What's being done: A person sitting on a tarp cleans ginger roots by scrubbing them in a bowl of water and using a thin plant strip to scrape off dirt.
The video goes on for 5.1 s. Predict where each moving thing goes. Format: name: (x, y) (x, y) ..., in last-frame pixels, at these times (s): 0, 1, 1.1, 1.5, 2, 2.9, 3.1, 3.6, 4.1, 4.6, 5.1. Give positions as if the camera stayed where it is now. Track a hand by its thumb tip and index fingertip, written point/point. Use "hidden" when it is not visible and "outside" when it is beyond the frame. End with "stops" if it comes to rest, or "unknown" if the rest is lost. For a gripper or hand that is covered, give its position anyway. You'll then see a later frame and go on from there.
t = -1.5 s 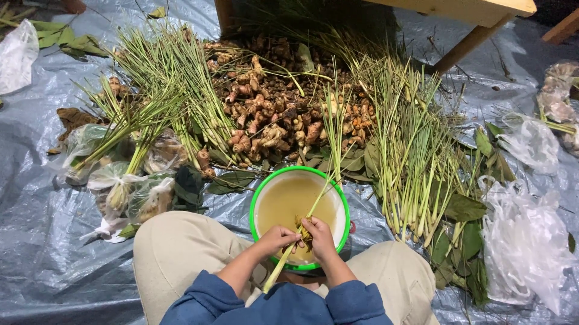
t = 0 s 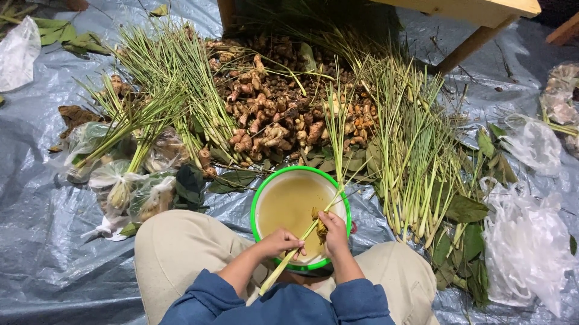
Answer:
yellow-brown scrubbing pad: (321, 227) (325, 225) (323, 226) (316, 229) (317, 228) (329, 222) (331, 222) (333, 221) (336, 220) (338, 219) (340, 218)
right hand: (321, 210)/(318, 214) (326, 208)/(324, 212) (325, 208)/(322, 213) (315, 210)/(315, 217) (317, 211)/(316, 217) (331, 206)/(329, 208) (333, 206)/(330, 207) (335, 206)/(333, 207) (338, 205)/(335, 207) (339, 204)/(337, 207) (343, 203)/(340, 206)

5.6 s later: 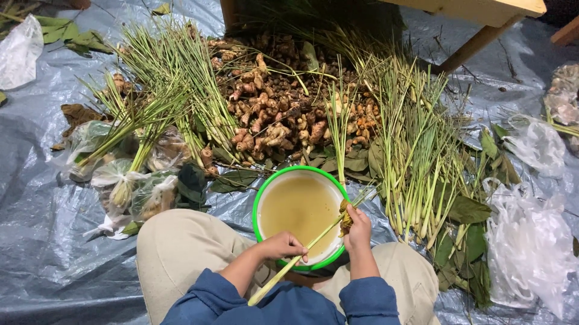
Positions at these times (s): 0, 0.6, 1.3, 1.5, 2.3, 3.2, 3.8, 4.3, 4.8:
lemongrass stalk: (313, 244) (315, 245) (316, 247) (317, 248) (319, 249) (321, 251) (317, 249) (292, 222) (259, 228)
yellow-brown scrubbing pad: (346, 218) (355, 217) (364, 218) (370, 218) (379, 219) (387, 220) (398, 221) (392, 221) (370, 216)
left hand: (306, 253)/(306, 260) (307, 257)/(307, 263) (306, 259)/(306, 265) (305, 260)/(306, 265) (305, 261)/(305, 267) (306, 263)/(306, 270) (304, 260)/(305, 266) (294, 225)/(297, 226) (289, 220)/(288, 217)
right hand: (350, 205)/(348, 207) (362, 204)/(359, 205) (373, 203)/(376, 206) (379, 205)/(377, 204) (388, 207)/(384, 203) (399, 210)/(395, 208) (413, 214)/(407, 212) (408, 210)/(402, 211) (384, 203)/(378, 207)

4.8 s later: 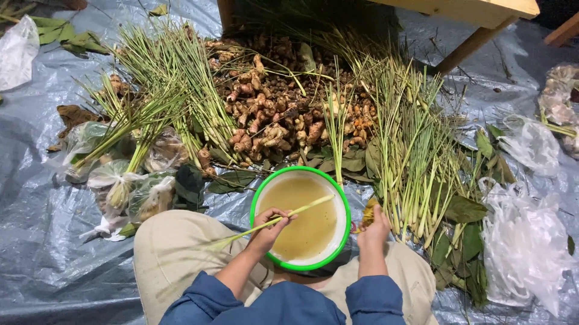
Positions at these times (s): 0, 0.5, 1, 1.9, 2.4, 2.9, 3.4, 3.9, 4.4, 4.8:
lemongrass stalk: (258, 227) (263, 240) (270, 249) (276, 249) (278, 251) (283, 250) (284, 251) stops
yellow-brown scrubbing pad: (368, 215) (310, 225) (302, 235) (304, 234) (302, 236) (306, 234) (310, 231) (316, 229) (320, 226) (324, 224)
left hand: (287, 219)/(286, 217) (289, 222)/(289, 222) (293, 229)/(299, 232) (294, 227)/(295, 233) (294, 233)/(291, 239) (296, 236)/(294, 243) (298, 236)/(295, 244) (299, 238)/(296, 246) stops
right hand: (382, 202)/(376, 206) (320, 209)/(312, 209) (304, 219)/(299, 221) (302, 217)/(300, 221) (299, 222)/(298, 227) (306, 219)/(304, 222) (311, 215)/(309, 219) (316, 212)/(315, 217) (323, 209)/(320, 214) (327, 208)/(324, 212)

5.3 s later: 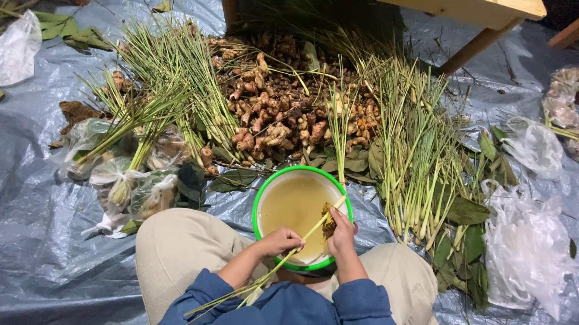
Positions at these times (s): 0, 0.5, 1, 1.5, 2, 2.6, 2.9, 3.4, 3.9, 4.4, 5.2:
yellow-brown scrubbing pad: (328, 222) (332, 221) (336, 220) (336, 219) (329, 220) (309, 231) (303, 236) (304, 235) (310, 232) (317, 228) (327, 224)
left hand: (302, 243)/(297, 250) (302, 244)/(298, 252) (301, 247)/(298, 254) (302, 246)/(296, 254) (301, 241)/(295, 251) (299, 232)/(295, 241) (297, 232)/(292, 241) (297, 237)/(290, 243) (300, 241)/(289, 245) (300, 245)/(295, 250) (303, 253)/(296, 258)
right hand: (333, 208)/(330, 210) (339, 208)/(335, 207) (343, 205)/(339, 205) (346, 205)/(339, 206) (340, 205)/(332, 212) (315, 213)/(312, 223) (304, 219)/(302, 226) (304, 222)/(302, 225) (312, 216)/(309, 220) (321, 214)/(317, 216) (331, 206)/(328, 212)

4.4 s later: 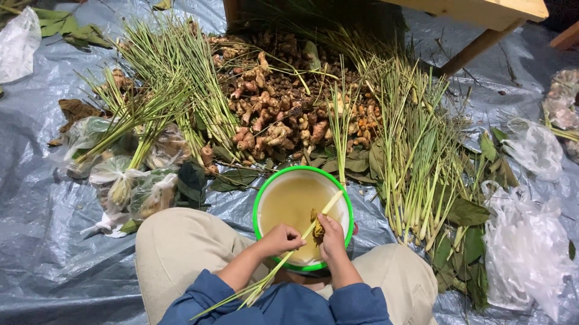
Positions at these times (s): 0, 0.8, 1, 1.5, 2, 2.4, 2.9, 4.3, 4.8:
lemongrass stalk: (289, 254) (292, 258) (292, 259) (293, 260) (294, 262) (294, 263) (294, 264) (290, 261) (287, 256)
yellow-brown scrubbing pad: (318, 228) (328, 224) (329, 224) (334, 221) (339, 219) (340, 218) (344, 218) (333, 217) (322, 223)
left hand: (301, 244)/(295, 250) (303, 253)/(296, 258) (303, 252)/(295, 258) (304, 254)/(296, 260) (305, 256)/(294, 260) (303, 258)/(290, 262) (304, 260)/(295, 265) (303, 247)/(296, 259) (300, 239)/(296, 252)
right hand: (322, 214)/(317, 215) (332, 207)/(329, 212) (334, 208)/(332, 213) (340, 207)/(337, 210) (344, 205)/(340, 207) (348, 208)/(341, 204) (353, 207)/(344, 206) (345, 206)/(334, 206) (331, 210)/(323, 211)

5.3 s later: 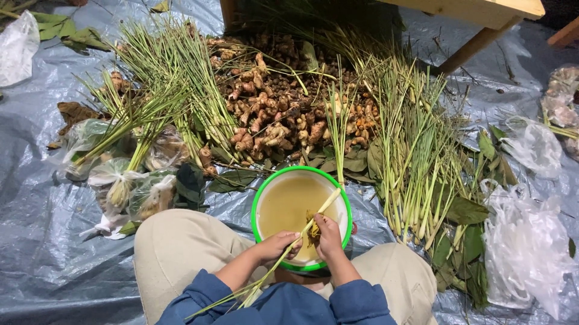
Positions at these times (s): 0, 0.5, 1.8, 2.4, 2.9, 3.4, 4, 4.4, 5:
yellow-brown scrubbing pad: (314, 229) (307, 234) (311, 232) (316, 230) (319, 229) (323, 228) (328, 225) (332, 224) (337, 221)
left hand: (300, 233)/(294, 245) (298, 228)/(293, 242) (303, 236)/(296, 248) (302, 239)/(296, 250) (303, 240)/(297, 251) (303, 243)/(297, 253) (305, 245)/(298, 254) (306, 246)/(298, 256) (306, 250)/(298, 259)
right hand: (318, 213)/(316, 220) (307, 215)/(306, 224) (314, 217)/(312, 223) (319, 214)/(317, 220) (322, 211)/(320, 217) (327, 210)/(323, 215) (333, 208)/(330, 213) (338, 208)/(333, 211) (343, 207)/(339, 207)

